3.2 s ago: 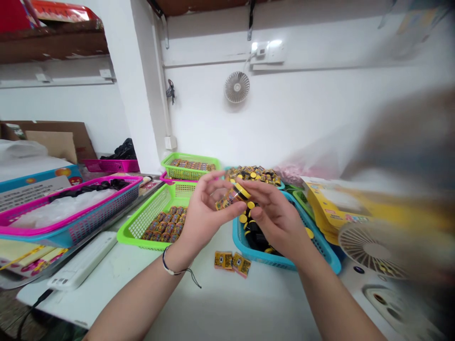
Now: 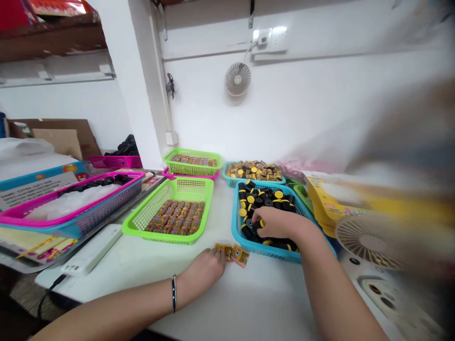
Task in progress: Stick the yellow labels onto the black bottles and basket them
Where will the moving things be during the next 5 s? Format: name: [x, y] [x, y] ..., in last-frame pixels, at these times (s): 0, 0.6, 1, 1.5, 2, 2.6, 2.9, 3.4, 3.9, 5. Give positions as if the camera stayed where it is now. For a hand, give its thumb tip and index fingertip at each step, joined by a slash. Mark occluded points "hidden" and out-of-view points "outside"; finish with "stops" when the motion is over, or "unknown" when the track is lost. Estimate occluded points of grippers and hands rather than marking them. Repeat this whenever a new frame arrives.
black bottle with yellow cap: [257, 225] [259, 188] [265, 179] [256, 187] [246, 197] [240, 186] [236, 194] [231, 210] [228, 219] hidden
yellow label sleeve: [220, 250] [234, 206] [241, 188] [239, 193] [233, 200] [229, 192] [233, 198] [223, 216] hidden hidden
left hand: [224, 260]/[226, 267] [234, 213]/[241, 207] [241, 192]/[240, 202] [231, 192]/[243, 178] [245, 208]/[226, 161] [243, 196]/[212, 153] [246, 200]/[225, 162] [252, 223]/[239, 171] [251, 242]/[255, 180] [214, 190]/[211, 188]
right hand: [262, 234]/[254, 223] [258, 189]/[255, 182] [268, 176]/[268, 166] [256, 183]/[256, 175] [249, 201]/[247, 181] [247, 199]/[243, 183] [238, 209]/[232, 186] [228, 220]/[225, 205] [226, 236]/[223, 217] [263, 208]/[259, 198]

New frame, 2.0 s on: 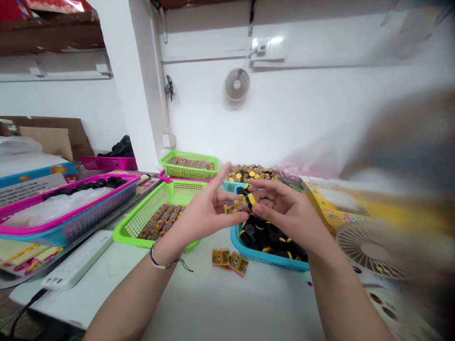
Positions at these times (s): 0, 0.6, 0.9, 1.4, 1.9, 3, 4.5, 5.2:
black bottle with yellow cap: [246, 203] [240, 191] [236, 200] [231, 216] [228, 226] hidden [202, 205] hidden
yellow label sleeve: [235, 207] [230, 198] [235, 204] [225, 224] hidden hidden hidden hidden
black bottle with yellow cap: hidden hidden hidden hidden hidden hidden [255, 215] [270, 187]
left hand: [248, 215]/[227, 165] [246, 203]/[213, 156] [249, 207]/[226, 166] [256, 233]/[241, 176] [258, 255]/[258, 186] [212, 194]/[209, 192] unknown
right hand: [252, 208]/[249, 187] [250, 205]/[246, 188] [239, 216]/[234, 192] [229, 228]/[228, 213] [229, 247]/[227, 226] [262, 213]/[259, 203] [256, 223]/[253, 212] [263, 191]/[265, 172]

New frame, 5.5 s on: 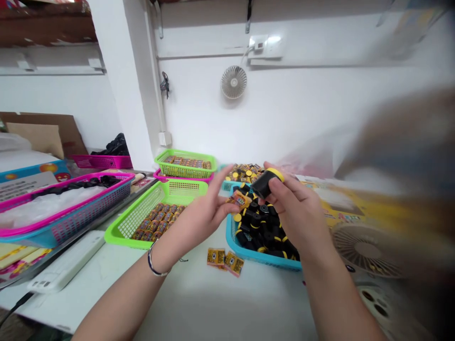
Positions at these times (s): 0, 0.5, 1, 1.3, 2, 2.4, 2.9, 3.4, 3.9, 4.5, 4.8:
black bottle with yellow cap: [267, 183] [251, 190] [238, 197] [236, 201] [232, 202] [230, 200] [233, 196] [229, 198] [223, 210] [224, 214] [216, 214]
yellow label sleeve: [240, 199] [234, 201] [223, 204] [224, 205] [226, 202] [224, 202] [222, 201] [226, 203] [221, 214] [221, 221] [213, 220]
left hand: [234, 206]/[230, 165] [226, 207]/[227, 165] [237, 214]/[209, 155] [239, 215]/[209, 156] [235, 214]/[222, 169] [233, 215]/[229, 179] [240, 211]/[213, 162] [240, 207]/[209, 163] [246, 214]/[230, 179] [244, 225]/[227, 182] [237, 222]/[217, 174]
right hand: [271, 180]/[263, 167] [257, 185]/[249, 172] [242, 203]/[236, 181] [241, 210]/[234, 187] [241, 205]/[238, 193] [237, 211]/[235, 197] [244, 198]/[244, 188] [234, 213]/[229, 186] [225, 226]/[222, 197] [231, 231]/[220, 209] [222, 234]/[216, 211]

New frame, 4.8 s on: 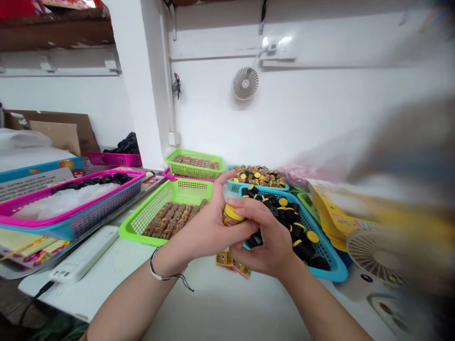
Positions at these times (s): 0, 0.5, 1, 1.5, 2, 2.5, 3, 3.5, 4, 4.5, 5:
black bottle with yellow cap: [233, 215] [234, 210] [237, 220] [240, 222] [243, 225] [244, 230] [242, 220] [199, 196] [200, 200] [201, 204] [201, 204]
black bottle with yellow cap: hidden hidden hidden hidden hidden hidden hidden hidden hidden [247, 223] [268, 188]
yellow label sleeve: hidden hidden hidden hidden hidden hidden hidden hidden hidden [224, 257] [236, 238]
left hand: [255, 224]/[232, 175] [253, 219]/[228, 167] [257, 234]/[238, 169] [269, 239]/[246, 177] [264, 244]/[242, 174] [267, 250]/[244, 178] [262, 238]/[244, 177] [209, 193]/[206, 190] [213, 199]/[211, 198] [228, 266]/[235, 264] [235, 242]/[239, 235]
right hand: [238, 235]/[237, 212] [232, 230]/[235, 210] [237, 241]/[237, 223] [242, 237]/[241, 225] [244, 244]/[238, 227] [244, 248]/[241, 233] [245, 240]/[240, 221] [262, 215]/[258, 206] [243, 244]/[244, 235] [251, 233]/[243, 220] [268, 186]/[270, 180]

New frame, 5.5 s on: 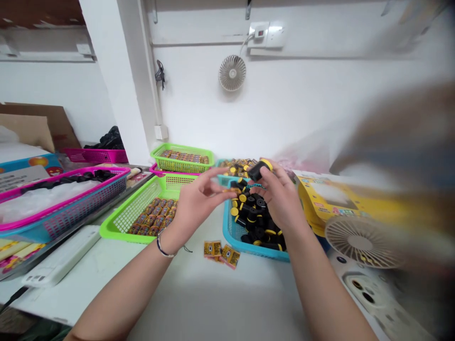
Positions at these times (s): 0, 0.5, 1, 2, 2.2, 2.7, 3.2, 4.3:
black bottle with yellow cap: [259, 170] [244, 177] [239, 181] [226, 191] [226, 193] [217, 202] [216, 205] [216, 196]
yellow label sleeve: [230, 190] [231, 188] [227, 187] [221, 193] [221, 196] [216, 205] hidden [214, 209]
left hand: [234, 191]/[226, 173] [226, 187]/[216, 159] [225, 184]/[201, 150] [235, 203]/[229, 168] [238, 202]/[225, 164] [237, 209]/[231, 176] [236, 219]/[226, 169] [234, 207]/[217, 166]
right hand: [260, 169]/[259, 162] [249, 172]/[246, 170] [238, 182]/[243, 173] [232, 193]/[239, 189] [233, 194]/[235, 189] [223, 219]/[216, 192] [218, 225]/[212, 205] [226, 220]/[220, 189]

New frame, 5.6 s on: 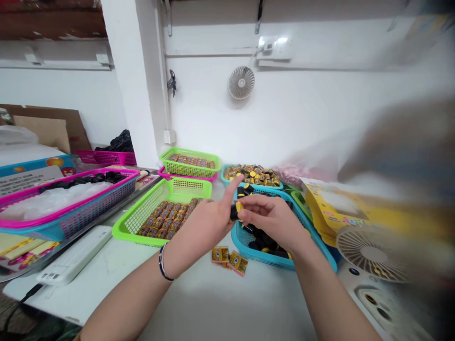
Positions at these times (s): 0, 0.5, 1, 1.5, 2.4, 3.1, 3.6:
black bottle with yellow cap: [235, 211] [226, 203] [229, 216] [227, 204] hidden hidden hidden
left hand: [233, 213]/[238, 176] [246, 214]/[232, 173] [251, 234]/[243, 179] [241, 216]/[234, 180] [196, 199]/[194, 196] unknown
right hand: [239, 212]/[235, 202] [232, 225]/[228, 200] [236, 232]/[230, 217] [232, 221]/[227, 203] unknown

